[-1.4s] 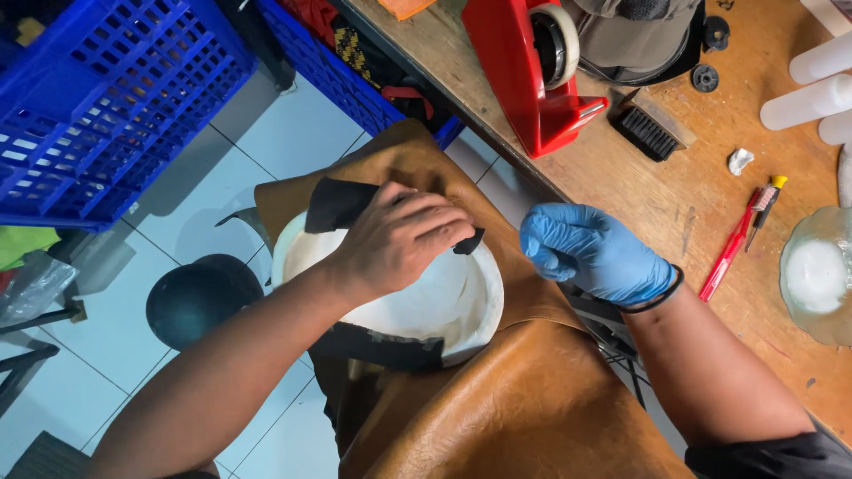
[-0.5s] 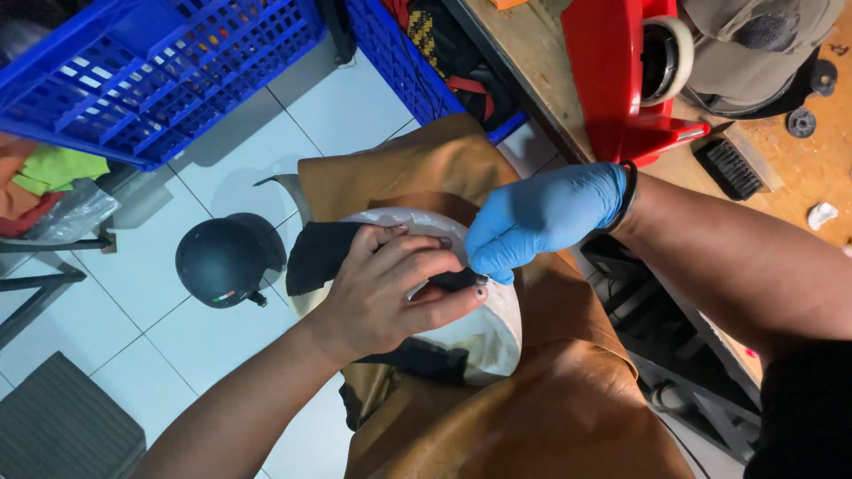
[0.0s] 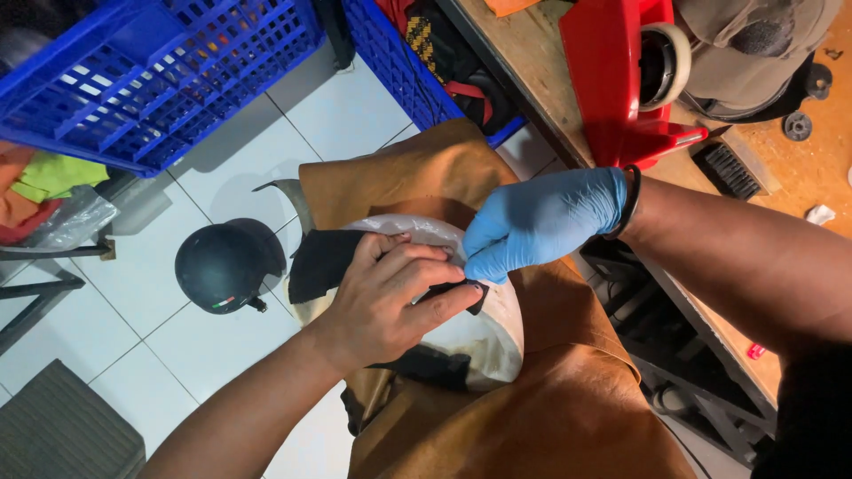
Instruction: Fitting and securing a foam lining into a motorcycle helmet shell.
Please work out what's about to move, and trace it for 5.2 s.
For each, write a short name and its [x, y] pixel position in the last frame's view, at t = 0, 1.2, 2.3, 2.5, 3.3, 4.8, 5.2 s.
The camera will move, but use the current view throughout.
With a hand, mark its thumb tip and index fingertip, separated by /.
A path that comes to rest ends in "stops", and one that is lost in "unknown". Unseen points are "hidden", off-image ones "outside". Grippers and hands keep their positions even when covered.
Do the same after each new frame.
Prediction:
white foam helmet liner: [413, 303] [425, 300] [452, 264] [457, 263] [457, 278] [473, 270] [476, 263]
black fabric padding strip: [362, 263] [381, 261] [501, 233] [509, 221] [493, 235] [509, 239] [510, 238]
left hand: [451, 287]/[482, 295] [458, 299]/[479, 299] [514, 291]/[564, 299] [477, 250]/[503, 256] [441, 187]/[448, 157] [465, 214]/[476, 175] [460, 201]/[477, 169]
right hand: [482, 273]/[479, 281] [465, 260]/[445, 217] [513, 245]/[490, 195] [495, 224]/[486, 199] [495, 171]/[500, 167] [512, 208]/[512, 201] [625, 151]/[625, 144]

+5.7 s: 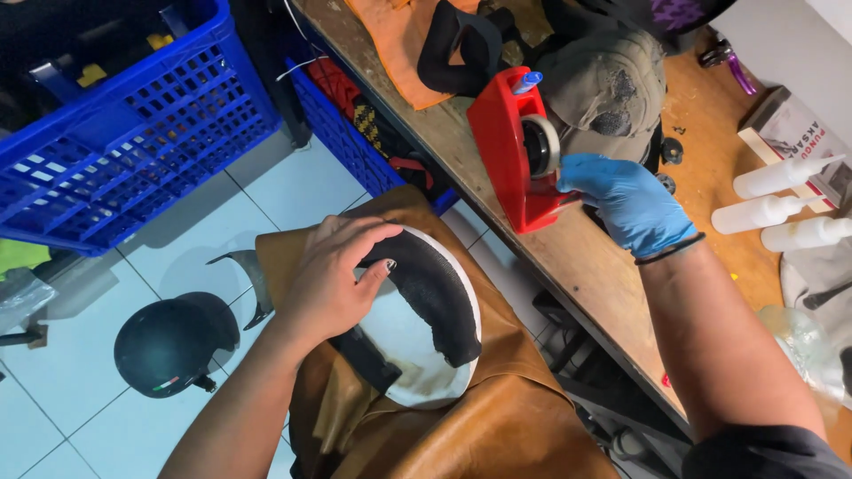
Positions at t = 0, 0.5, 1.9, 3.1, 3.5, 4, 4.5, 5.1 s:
white foam helmet liner: [403, 317] [403, 315] [374, 313] [384, 313] [405, 320] stops
black fabric padding strip: [437, 293] [434, 290] [411, 291] [408, 302] [431, 297] [430, 305] [427, 307] [430, 313]
left hand: [388, 262]/[398, 231] [382, 263]/[398, 228] [381, 264]/[378, 238] [356, 269]/[370, 250] [390, 285]/[391, 250] [393, 272]/[388, 257] [400, 272]/[379, 257] [414, 288]/[377, 261]
right hand: [572, 177]/[557, 162] [558, 200]/[565, 204] [387, 242]/[416, 243] [508, 236]/[506, 237] [563, 171]/[554, 169] [590, 205]/[578, 194] [554, 202]/[562, 202] [466, 292]/[488, 310]

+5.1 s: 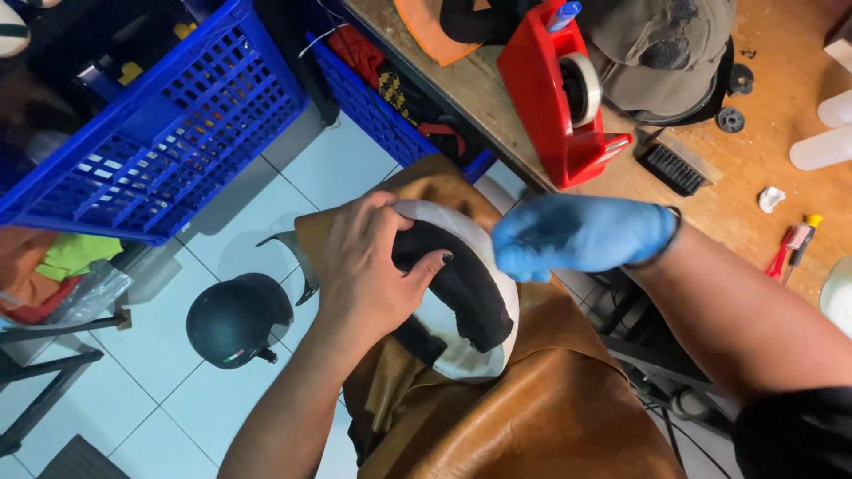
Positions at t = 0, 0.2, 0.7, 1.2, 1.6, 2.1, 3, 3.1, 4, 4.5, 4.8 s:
white foam helmet liner: [437, 293] [436, 291] [427, 293] [428, 294] [431, 295] [441, 297] [413, 249] [426, 253] [453, 285] stops
black fabric padding strip: [463, 279] [463, 281] [449, 284] [450, 283] [457, 278] [463, 276] [381, 193] [386, 204] [418, 335] [420, 337] [424, 341]
left hand: [445, 255]/[406, 230] [441, 258]/[404, 232] [420, 257]/[390, 240] [434, 254]/[389, 243] [438, 256]/[399, 239] [441, 255]/[408, 234] [341, 285]/[326, 292] [362, 307]/[336, 297] [396, 271]/[390, 269] [381, 273]/[371, 277] [378, 279]/[368, 285]
right hand: [499, 255]/[524, 273] [446, 247]/[487, 248] [440, 245]/[477, 238] [435, 252]/[482, 227] [459, 232]/[475, 242] [455, 221]/[451, 195] [528, 233]/[516, 188] [503, 250]/[511, 184] [411, 287]/[405, 264] [414, 299]/[433, 312] [443, 334]/[451, 339]

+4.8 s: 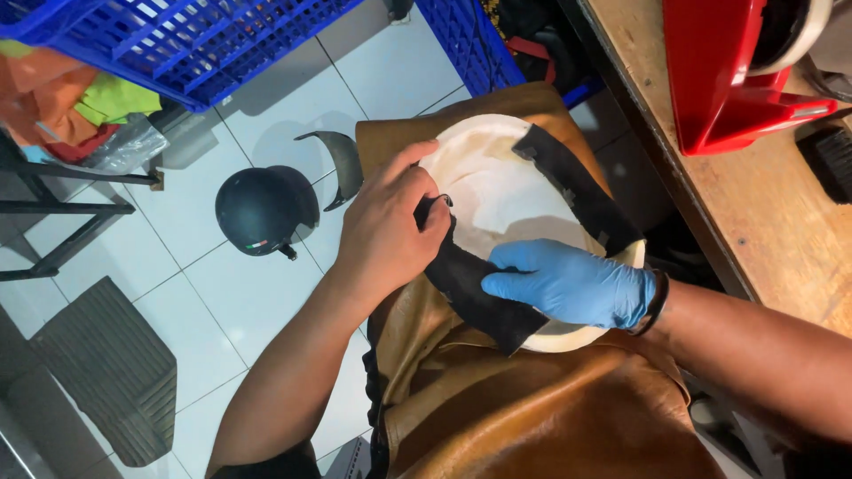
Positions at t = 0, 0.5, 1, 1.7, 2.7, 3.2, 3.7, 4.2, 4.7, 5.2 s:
white foam helmet liner: [522, 229] [517, 243] [506, 238] [492, 235] [489, 232] [498, 234] [501, 242] [493, 257] [514, 265] [517, 254]
black fabric padding strip: [469, 286] [480, 320] [460, 313] [445, 294] [438, 285] [440, 281] [430, 285] [421, 294] [434, 294] [437, 289]
left hand: [438, 206]/[425, 209] [467, 303]/[467, 310] [445, 301]/[442, 309] [441, 294]/[448, 297] [424, 289]/[443, 293] [416, 288]/[442, 297] [390, 289]/[431, 299] [392, 303]/[425, 319] [425, 313]/[443, 315] [430, 299]/[452, 297]
right hand: [488, 283]/[493, 290] [477, 318]/[487, 316] [501, 334]/[529, 327] [736, 152]/[731, 164] [783, 126]/[764, 132] [776, 131]/[772, 146] [782, 125]/[773, 140] [775, 125]/[771, 141] [750, 189]/[771, 174] [469, 257]/[455, 245]

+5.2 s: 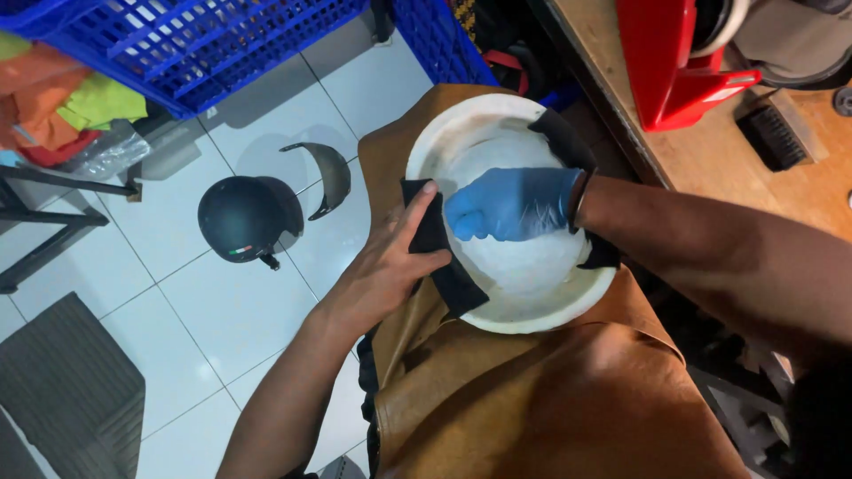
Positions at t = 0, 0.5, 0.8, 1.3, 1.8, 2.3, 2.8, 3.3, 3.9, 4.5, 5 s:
left hand: [430, 263]/[451, 260] [424, 261]/[447, 259] [424, 262]/[446, 256] [423, 259]/[439, 255] [423, 256]/[436, 251] [432, 263]/[441, 259] [426, 257]/[436, 256] stops
right hand: [465, 225]/[450, 219] [444, 237]/[434, 233] [447, 237]/[441, 235] [447, 245]/[446, 244] [438, 241]/[445, 231] [434, 247]/[460, 243] [434, 241]/[462, 234] [453, 219]/[478, 214] [474, 213]/[489, 211] [465, 194]/[474, 197] [445, 235]/[481, 217]

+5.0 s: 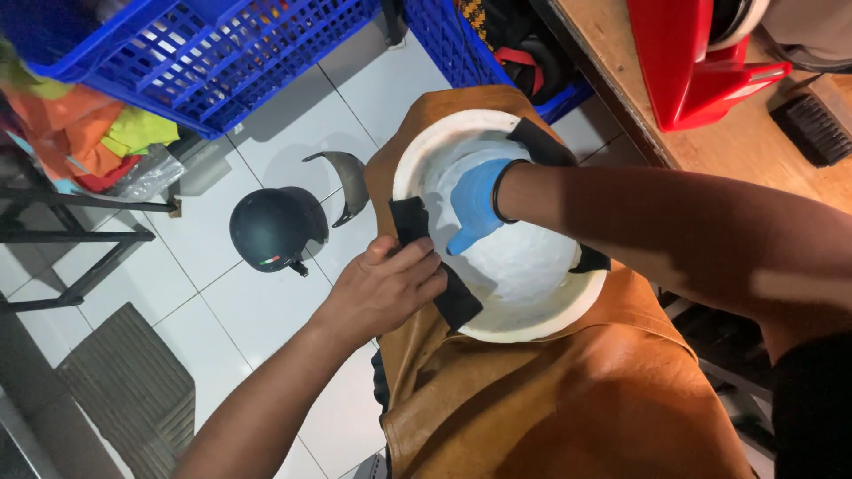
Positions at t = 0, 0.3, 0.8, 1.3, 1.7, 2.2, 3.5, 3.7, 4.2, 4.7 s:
black fabric padding strip: [429, 266] [431, 263] [431, 256] [436, 255] [437, 245] [440, 253] [430, 255] [429, 256] [425, 253] [436, 232]
left hand: [432, 277]/[437, 276] [436, 276]/[438, 272] [399, 258]/[435, 264] [423, 216]/[395, 165] [428, 204]/[417, 176] [438, 217]/[411, 187] [448, 286]/[431, 206] [449, 289]/[429, 208] [444, 285]/[429, 216] [449, 233]/[415, 183]
right hand: [449, 247]/[487, 226] [458, 229]/[483, 219] [829, 20]/[803, 40] [751, 43]/[757, 36] [760, 104]/[766, 94] [763, 145]/[767, 160] [467, 290]/[480, 290] [489, 306]/[499, 287] [495, 248]/[514, 237] [771, 61]/[767, 54]

